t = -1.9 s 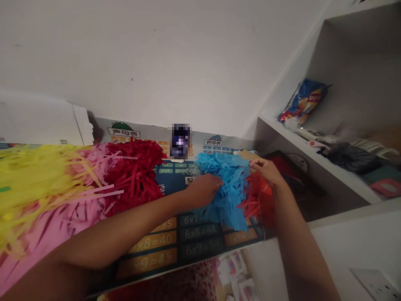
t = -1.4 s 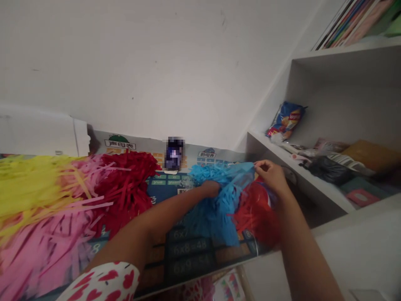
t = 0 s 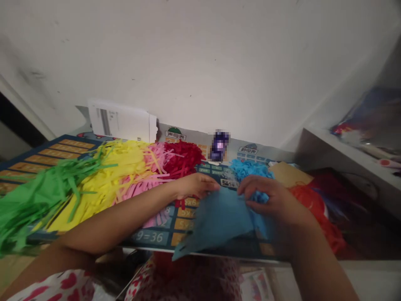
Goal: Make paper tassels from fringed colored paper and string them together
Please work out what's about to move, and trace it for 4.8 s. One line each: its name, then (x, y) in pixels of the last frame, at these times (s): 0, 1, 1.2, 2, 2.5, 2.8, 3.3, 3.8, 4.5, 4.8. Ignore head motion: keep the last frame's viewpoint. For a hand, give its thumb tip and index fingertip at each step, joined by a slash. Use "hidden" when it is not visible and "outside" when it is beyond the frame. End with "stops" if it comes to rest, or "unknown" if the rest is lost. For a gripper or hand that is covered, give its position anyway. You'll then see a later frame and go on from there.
blue fringed paper sheet: (221, 217) (146, 222) (190, 215) (221, 218) (217, 215) (218, 214) (217, 212) (218, 207) (217, 209) (214, 210)
left hand: (223, 187)/(220, 192) (158, 187)/(150, 192) (191, 191)/(186, 195) (212, 239)/(211, 228) (205, 235)/(209, 225) (209, 237)/(211, 223) (207, 228)/(206, 227) (210, 208)/(211, 208) (205, 220)/(207, 217) (206, 220)/(207, 219)
right hand: (243, 200)/(246, 203) (171, 229)/(155, 218) (209, 215)/(205, 213) (235, 219)/(232, 214) (221, 239)/(221, 239) (221, 234)/(221, 238) (221, 233)/(220, 237) (191, 251)/(190, 240) (287, 227)/(294, 220) (223, 224)/(215, 218)

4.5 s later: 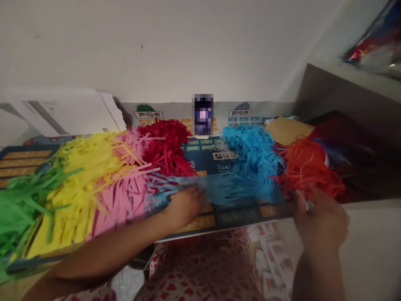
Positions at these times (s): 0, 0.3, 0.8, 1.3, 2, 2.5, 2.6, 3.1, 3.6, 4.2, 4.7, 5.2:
blue fringed paper sheet: (212, 187) (208, 190) (204, 186) (205, 187) (210, 183) (206, 184) stops
left hand: (201, 202)/(203, 197) (200, 203)/(202, 200) (193, 185)/(190, 190) (194, 184)/(189, 188) (201, 190)/(198, 192) (194, 200)/(196, 195) (195, 197)/(196, 191) (193, 188)/(193, 190) (192, 179)/(187, 186) (192, 180)/(189, 182) (193, 189)/(193, 190) (194, 185)/(192, 187)
right hand: (286, 193)/(294, 183) (219, 201)/(210, 197) (215, 180)/(217, 184) (213, 179)/(218, 183) (217, 174)/(219, 172) (220, 195)/(218, 192) (217, 190)/(217, 190) (210, 189)/(211, 187) (213, 178)/(218, 181) (214, 177)/(219, 179) (209, 199)/(208, 183) (213, 182)/(214, 185)

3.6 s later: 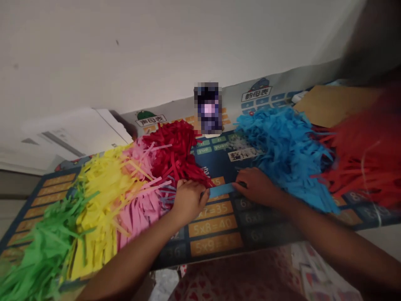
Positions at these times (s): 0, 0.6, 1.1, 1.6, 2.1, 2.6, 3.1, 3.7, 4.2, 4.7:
left hand: (208, 190)/(203, 197) (208, 190)/(205, 192) (211, 201)/(210, 201) (211, 197)/(210, 198) (208, 194)/(208, 195) (207, 189)/(205, 192) (207, 190)/(205, 190) (212, 196)/(211, 196) (213, 193)/(213, 189) (206, 190)/(206, 192)
right hand: (233, 184)/(239, 187) (234, 183)/(240, 184) (231, 211)/(227, 192) (233, 190)/(234, 193) (229, 187)/(231, 187) (232, 182)/(236, 183) (233, 181)/(237, 181) (238, 186)/(231, 184) (223, 184)/(226, 186) (230, 182)/(233, 184)

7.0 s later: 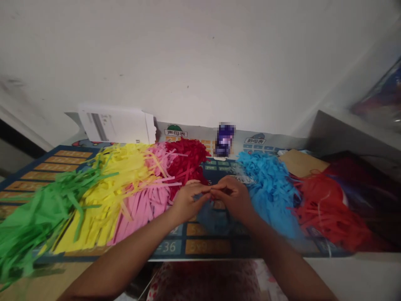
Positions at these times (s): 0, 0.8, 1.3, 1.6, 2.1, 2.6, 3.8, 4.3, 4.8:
blue fringed paper sheet: (212, 214) (197, 215) (198, 217) (195, 220) (196, 220) (197, 220) (200, 219) (201, 214) (207, 216)
white string: (318, 206) (318, 206) (318, 206) (318, 206) (318, 206) (318, 206) (318, 206) (318, 206) (330, 203)
left hand: (211, 193)/(215, 192) (211, 181)/(204, 191) (212, 185)/(210, 191) (209, 186)/(210, 190) (206, 188)/(208, 190) (212, 194)/(210, 191) (211, 189)/(209, 189) (210, 187)/(207, 187) (216, 194)/(212, 191)
right hand: (211, 190)/(211, 191) (232, 172)/(230, 173) (221, 181)/(218, 180) (213, 186)/(214, 186) (212, 188)/(213, 188) (211, 190)/(213, 193) (213, 189)/(212, 192) (210, 189)/(209, 188) (308, 160)/(305, 169)

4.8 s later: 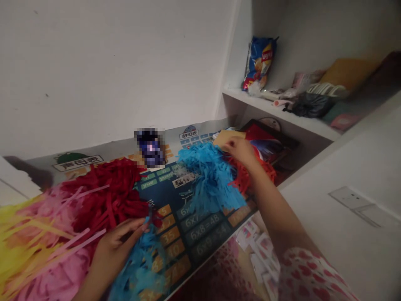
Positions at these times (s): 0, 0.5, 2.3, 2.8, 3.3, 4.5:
blue fringed paper sheet: (143, 263) (140, 270) outside hidden hidden hidden
white string: (249, 169) (256, 163) outside (219, 220) (218, 167) hidden
left hand: (146, 227)/(146, 222) (147, 224)/(148, 220) outside unknown
right hand: (224, 144)/(226, 152) (248, 149)/(250, 154) unknown

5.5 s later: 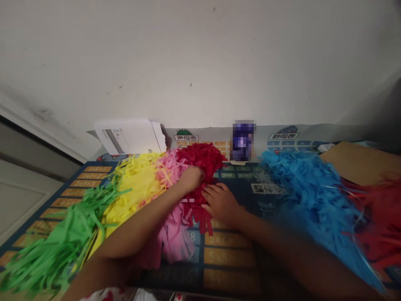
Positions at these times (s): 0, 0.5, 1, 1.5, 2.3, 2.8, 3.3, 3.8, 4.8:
dark red fringed paper sheet: (199, 177) (201, 177) (201, 178) (201, 175) (150, 112) (209, 168) (217, 192) (233, 249) (233, 265)
left hand: (202, 178)/(202, 181) (202, 179)/(204, 181) (200, 179)/(203, 179) (204, 175)/(202, 177) (129, 80)/(123, 86) (199, 169)/(195, 162) unknown
right hand: (201, 206)/(200, 193) (206, 196)/(208, 195) (209, 189)/(210, 179) (203, 198)/(203, 183) (201, 201)/(204, 183) (210, 163)/(210, 139) (242, 194)/(232, 191) (264, 260)/(253, 255) (230, 236)/(246, 230)

